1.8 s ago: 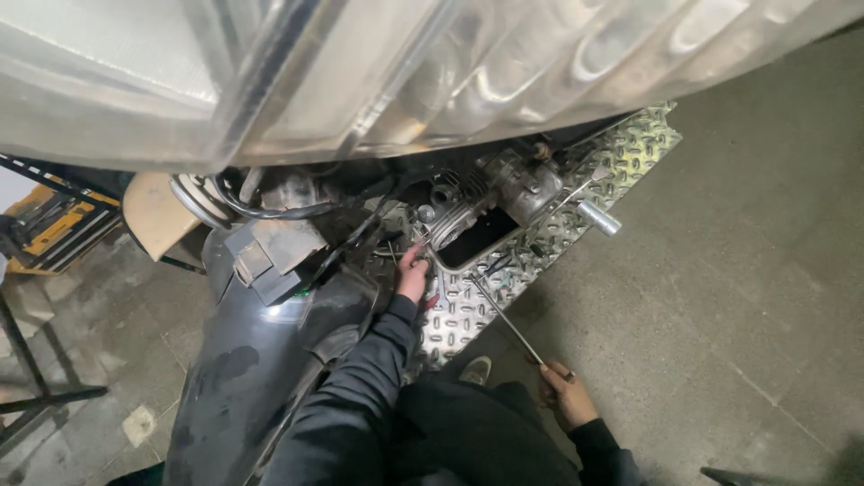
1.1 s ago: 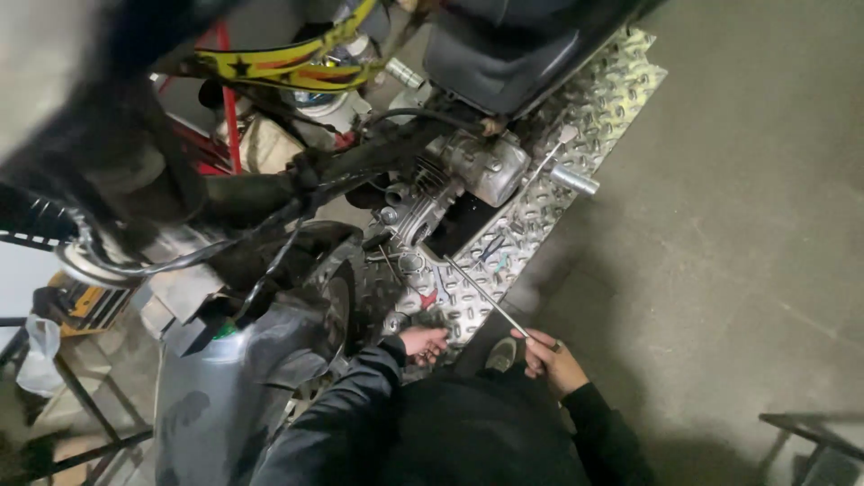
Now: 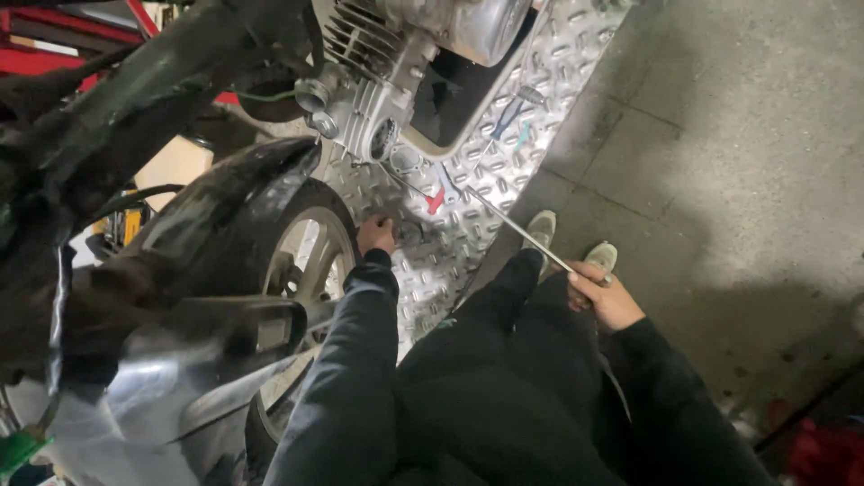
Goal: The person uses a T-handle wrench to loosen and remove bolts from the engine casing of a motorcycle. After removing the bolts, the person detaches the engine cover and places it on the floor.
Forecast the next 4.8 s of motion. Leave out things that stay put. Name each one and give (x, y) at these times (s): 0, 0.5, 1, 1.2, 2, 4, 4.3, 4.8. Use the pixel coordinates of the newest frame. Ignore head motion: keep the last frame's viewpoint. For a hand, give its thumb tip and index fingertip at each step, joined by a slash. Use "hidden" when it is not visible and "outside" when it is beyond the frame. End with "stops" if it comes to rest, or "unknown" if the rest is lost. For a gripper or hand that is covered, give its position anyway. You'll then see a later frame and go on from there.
metal T-handle wrench: (527, 238) (505, 237) (504, 231) (494, 228) (493, 215) (469, 227) (474, 243) (456, 229)
left hand: (391, 217)/(386, 215) (391, 219)/(387, 213) (399, 233)/(394, 231) (421, 228)/(426, 225) (439, 174)/(454, 169) (464, 208)/(478, 214) (454, 215)/(467, 220) (496, 241)/(509, 250)
right hand: (571, 274)/(555, 269) (553, 274)/(536, 267) (553, 267)/(535, 259) (553, 266)/(532, 258) (548, 254)/(521, 253) (515, 297)/(501, 253) (544, 273)/(557, 240) (513, 300)/(497, 282)

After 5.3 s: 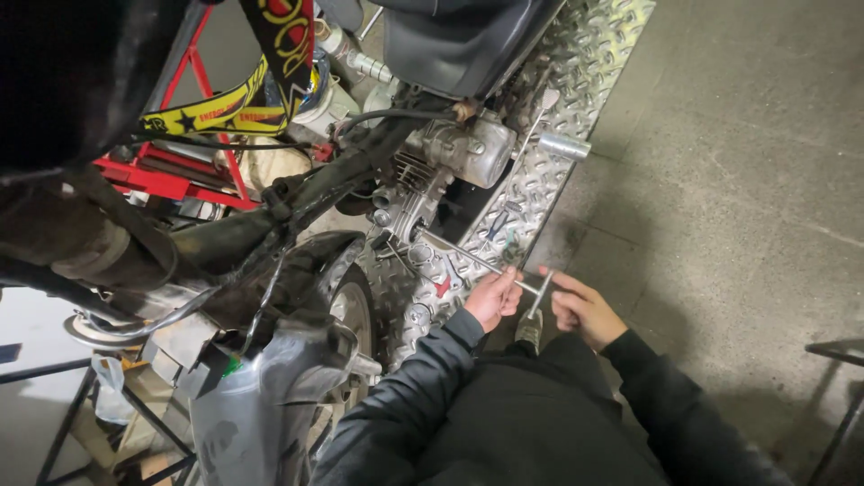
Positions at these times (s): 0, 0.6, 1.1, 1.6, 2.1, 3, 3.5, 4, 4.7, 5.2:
metal T-handle wrench: (479, 261) (488, 261) (483, 258) (489, 255) (494, 255) (496, 253) (496, 250) (495, 245) (494, 247) (489, 241)
left hand: (511, 269)/(519, 281) (510, 267)/(520, 278) (520, 270)/(530, 283) (521, 266)/(530, 279) (522, 263)/(532, 275) (520, 258)/(528, 269) (519, 259)/(528, 270) (518, 256)/(526, 267) (516, 253)/(524, 263) (511, 245)/(519, 255)
right hand: (556, 302)/(541, 278) (562, 297)/(549, 277) (563, 301)/(537, 303) (569, 292)/(556, 300) (590, 290)/(554, 270) (560, 320)/(556, 308) (579, 310)/(572, 292) (562, 326)/(555, 310) (603, 293)/(569, 283) (593, 287)/(558, 277)

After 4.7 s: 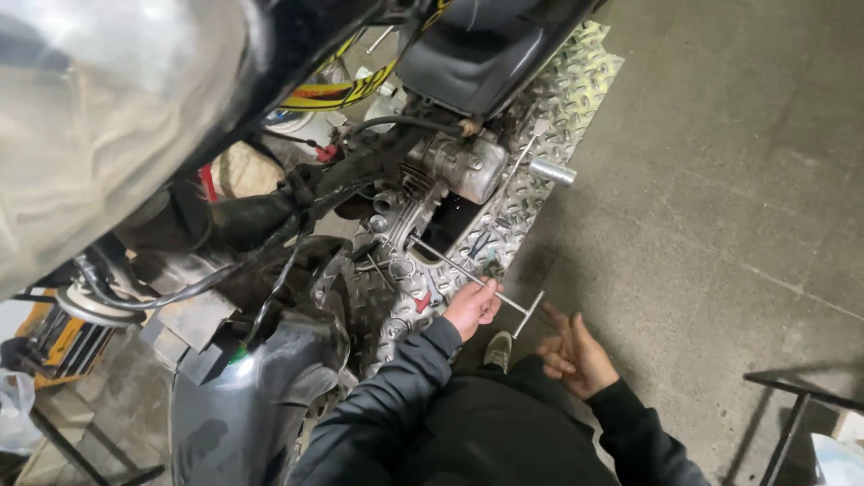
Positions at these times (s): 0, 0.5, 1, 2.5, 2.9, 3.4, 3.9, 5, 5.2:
metal T-handle wrench: (470, 275) (459, 271) (466, 274) (464, 279) (464, 275) (458, 293) (469, 297) (516, 249) (528, 222)
left hand: (491, 280)/(499, 291) (485, 273)/(494, 283) (488, 272)/(497, 282) (487, 275)/(497, 285) (484, 272)/(493, 281) (413, 247)/(424, 251) (420, 255)/(429, 249) (422, 309)/(425, 303) (413, 286)/(414, 281)
right hand: (576, 313)/(543, 306) (567, 307)/(533, 301) (580, 301)/(549, 295) (544, 342)/(534, 329) (540, 299)/(532, 294) (525, 308)/(513, 305) (549, 313)/(539, 313) (529, 300)/(520, 300) (541, 277)/(534, 275)

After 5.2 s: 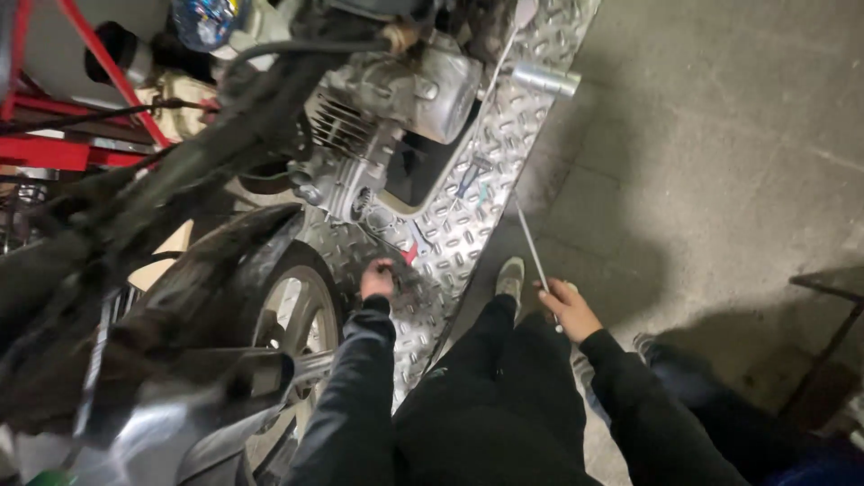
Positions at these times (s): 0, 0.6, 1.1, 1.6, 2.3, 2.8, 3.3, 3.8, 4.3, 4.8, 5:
metal T-handle wrench: (535, 257) (527, 155) (519, 97) (640, 157) stops
small round metal engine part: (362, 203) (362, 203) (362, 203) (362, 203) (362, 203) (362, 203) (362, 203) (362, 203) (470, 248) (452, 233) (444, 215)
left hand: (391, 266)/(393, 260) (402, 249)/(400, 242) (431, 299)/(425, 291) (429, 211)/(378, 184) (445, 206)/(408, 181) (441, 202)/(404, 179) (433, 204)/(397, 182) (432, 209)/(397, 171) (430, 216)/(398, 178) stops
right hand: (542, 293)/(533, 285) (518, 220)/(525, 210) (523, 158)/(536, 126) (468, 233)/(464, 210) (452, 239)/(452, 204) (439, 250)/(447, 206) (443, 243)/(439, 209) (459, 257)/(458, 216) (464, 259)/(464, 235) (460, 247)/(455, 220) (445, 237)/(440, 201)

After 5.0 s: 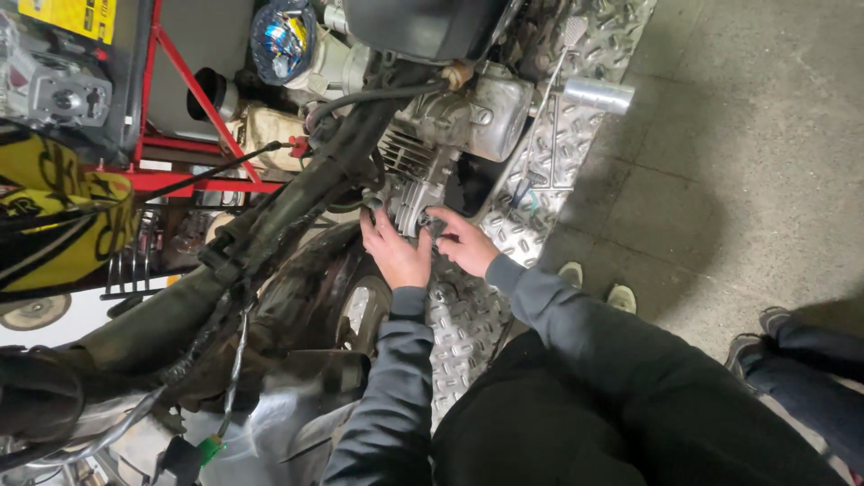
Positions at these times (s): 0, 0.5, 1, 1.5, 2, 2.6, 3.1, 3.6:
left hand: (425, 231)/(378, 205) (420, 225)/(370, 209) (420, 222)/(368, 207) (415, 224)/(369, 204) (413, 217)/(366, 204) (405, 223)/(362, 212) (405, 225)/(360, 215) (407, 229)/(361, 219)
right hand: (441, 248)/(428, 213) (431, 241)/(413, 222) (431, 234)/(414, 215) (428, 235)/(413, 218) (440, 253)/(423, 218) (431, 260)/(414, 222) (432, 261)/(415, 226) (474, 279)/(463, 255)

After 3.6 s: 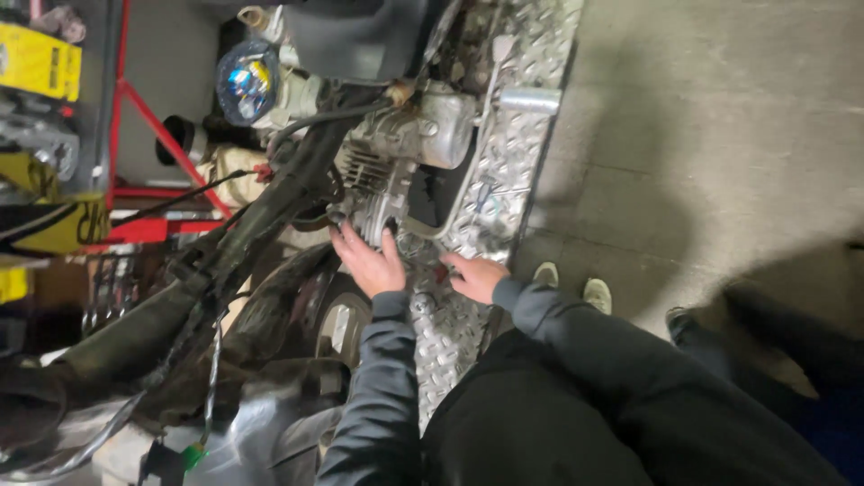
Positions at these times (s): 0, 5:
left hand: (389, 229)/(343, 220) outside
right hand: (456, 280)/(445, 256) outside

